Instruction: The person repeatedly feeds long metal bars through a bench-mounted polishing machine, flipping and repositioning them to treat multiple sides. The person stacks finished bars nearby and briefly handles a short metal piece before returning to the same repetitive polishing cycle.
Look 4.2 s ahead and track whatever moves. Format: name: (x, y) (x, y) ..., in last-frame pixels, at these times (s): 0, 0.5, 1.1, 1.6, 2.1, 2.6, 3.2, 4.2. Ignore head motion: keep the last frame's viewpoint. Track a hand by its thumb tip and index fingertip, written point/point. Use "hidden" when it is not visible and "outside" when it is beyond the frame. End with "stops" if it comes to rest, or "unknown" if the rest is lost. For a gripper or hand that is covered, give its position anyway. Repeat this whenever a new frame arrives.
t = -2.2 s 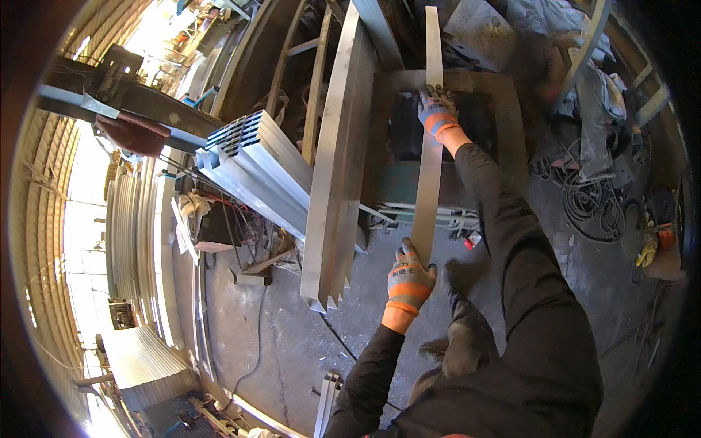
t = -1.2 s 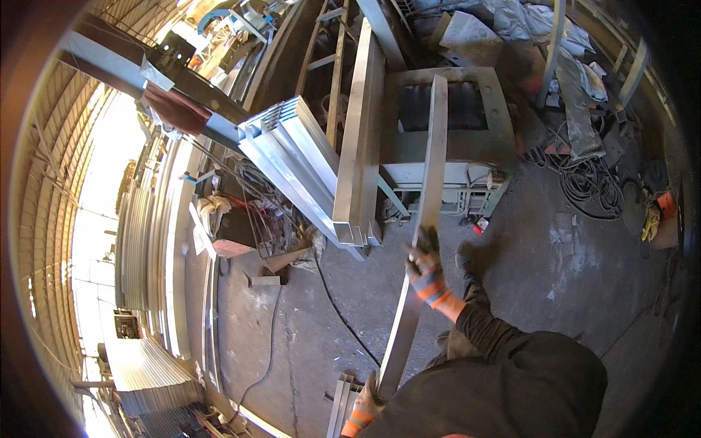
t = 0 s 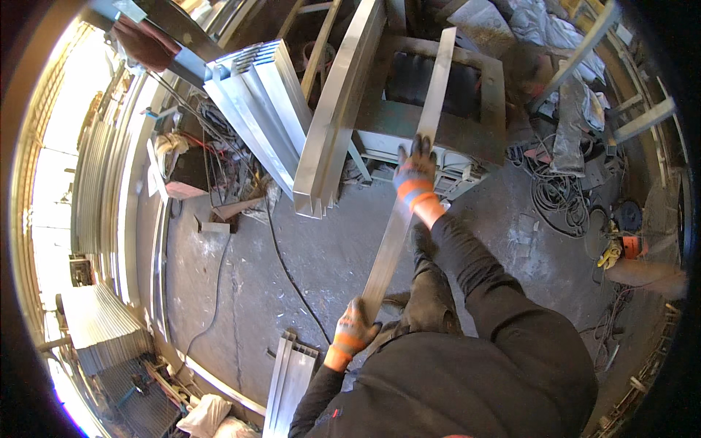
long rectangular metal tube: (401, 214) (371, 267) (353, 231) (250, 364) (400, 291) (431, 170) (438, 122) (382, 266)
left hand: (379, 323)/(358, 298) (336, 386)/(320, 372) (319, 364)/(297, 361) (245, 412)/(213, 437) (296, 399)/(269, 385) (377, 307)/(376, 300) (407, 216)/(409, 229) (332, 385)/(332, 380)
right hand: (401, 163)/(403, 144) (366, 251)/(386, 225) (342, 278)/(325, 274) (313, 379)/(293, 348) (418, 311)/(395, 275) (420, 120)/(421, 100) (437, 68)/(440, 56) (378, 235)/(392, 205)

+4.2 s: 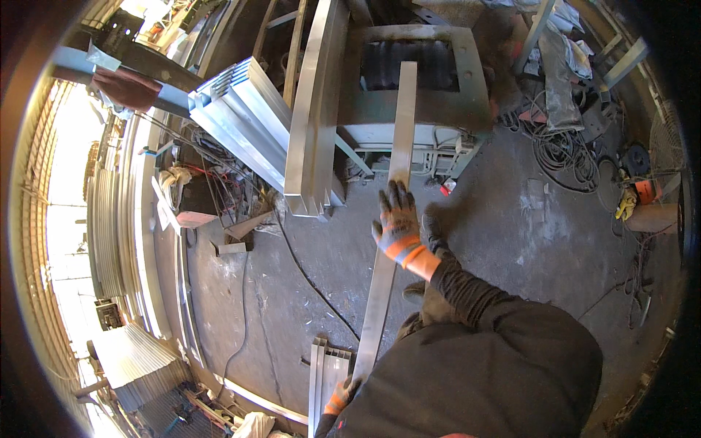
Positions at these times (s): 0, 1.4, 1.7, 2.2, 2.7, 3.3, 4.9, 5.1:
long rectangular metal tube: (388, 252) (389, 192) (377, 260) (386, 213) (394, 119) (385, 206) (397, 230) (392, 267)
left hand: (359, 380)/(360, 376) (380, 316)/(369, 293) (361, 373)/(354, 358) (377, 357)/(345, 328) (398, 198)/(387, 167) (372, 338)/(365, 315) (382, 320)/(378, 314) (373, 360)/(369, 353)
right hand: (376, 221)/(384, 189) (383, 139)/(388, 117) (370, 222)/(375, 195) (386, 174)/(384, 151) (386, 53)/(393, 41) (376, 164)/(387, 141) (391, 177)/(391, 161) (384, 233)/(385, 214)

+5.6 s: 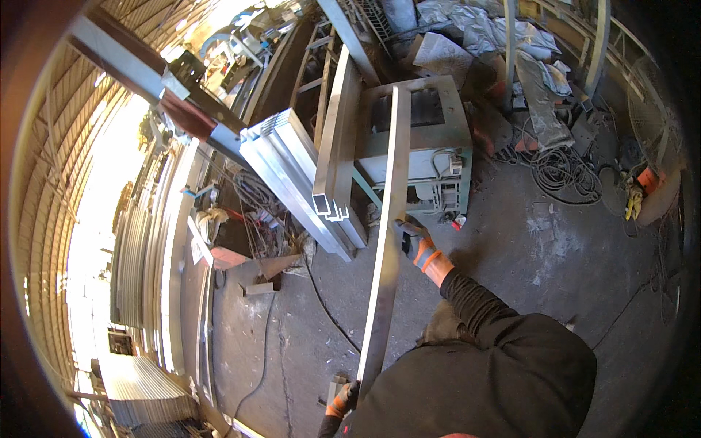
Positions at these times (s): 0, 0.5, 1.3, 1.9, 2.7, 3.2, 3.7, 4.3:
long rectangular metal tube: (389, 246) (321, 243) (319, 293) (317, 292) (323, 299) (333, 297) (341, 268) (274, 224)
left hand: (361, 384)/(365, 385) (356, 348)/(354, 331) (354, 385)/(358, 359) (360, 368)/(325, 361) (362, 373)/(334, 375) (366, 371)/(336, 359) (365, 357)/(335, 354) (321, 299)/(304, 296)
right hand: (400, 222)/(397, 216) (318, 284)/(316, 236) (305, 302)/(292, 256) (325, 293)/(308, 262) (322, 294)/(311, 271) (322, 307)/(313, 281) (364, 272)/(351, 256) (455, 190)/(455, 197)

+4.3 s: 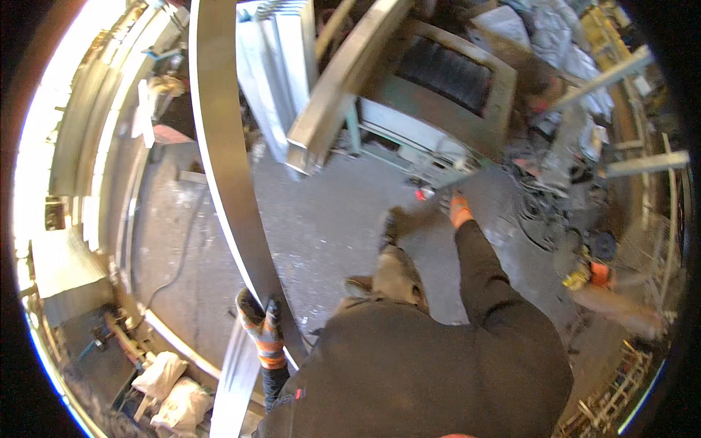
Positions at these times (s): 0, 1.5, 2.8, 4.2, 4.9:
long rectangular metal tube: (228, 175) (238, 119) (291, 88) hidden hidden
long rectangular metal tube: hidden hidden hidden (172, 125) (326, 118)
left hand: (272, 303)/(251, 287) (222, 163)/(216, 137) (263, 243)/(257, 240) (223, 183)/(209, 169) (237, 231)/(233, 200)
right hand: (449, 186)/(444, 189) (277, 70)/(289, 58) (276, 74)/(293, 74) (111, 6)/(113, 1) (349, 75)/(371, 69)

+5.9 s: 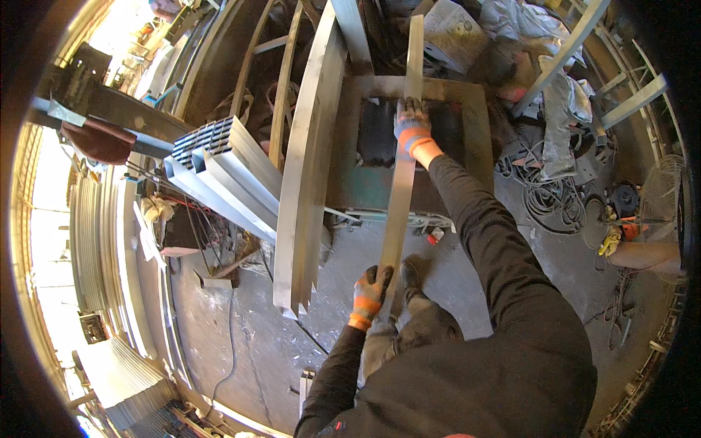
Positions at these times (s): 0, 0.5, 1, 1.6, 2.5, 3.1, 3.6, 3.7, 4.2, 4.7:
long rectangular metal tube: (401, 192) (400, 210) (373, 330) (386, 301) (398, 247) (374, 337) (403, 205) (406, 179) (402, 207) (374, 323)
left hand: (388, 279)/(385, 272) (385, 296)/(385, 285) (356, 403)/(356, 399) (371, 405)/(362, 388) (392, 357)/(373, 334) (360, 430)/(347, 413) (406, 298)/(383, 272) (410, 266)/(385, 240) (400, 310)/(377, 285) (364, 412)/(346, 393)
right hand: (399, 118)/(401, 100) (399, 134)/(404, 116) (366, 301)/(372, 279) (389, 276)/(387, 259) (387, 210)/(387, 191) (363, 343)/(358, 327) (391, 143)/(396, 127) (398, 118)/(399, 106) (392, 163)/(396, 144) (361, 321)/(364, 301)

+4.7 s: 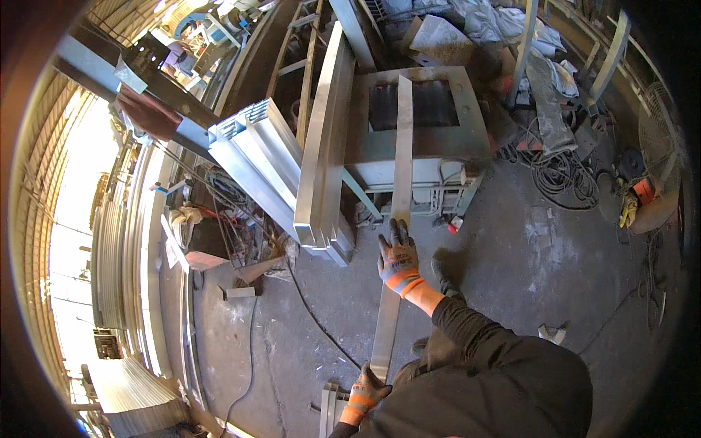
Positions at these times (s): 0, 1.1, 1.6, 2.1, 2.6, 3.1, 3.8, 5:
long rectangular metal tube: (395, 263) (412, 135) (405, 235) (377, 302) (73, 329) (419, 163) (414, 144) (404, 218)
left hand: (389, 386)/(368, 364) (423, 193)/(398, 178) (406, 359)/(383, 340) (359, 418)/(343, 408) (252, 437)/outside (389, 347)/(370, 346) (412, 199)/(407, 208) (399, 359)/(387, 346)
right hand: (381, 255)/(383, 233) (400, 89)/(400, 80) (392, 214)/(392, 196) (380, 331)/(354, 317) (159, 369)/(106, 325) (422, 134)/(431, 123) (403, 79)/(405, 73) (398, 173)/(396, 151)

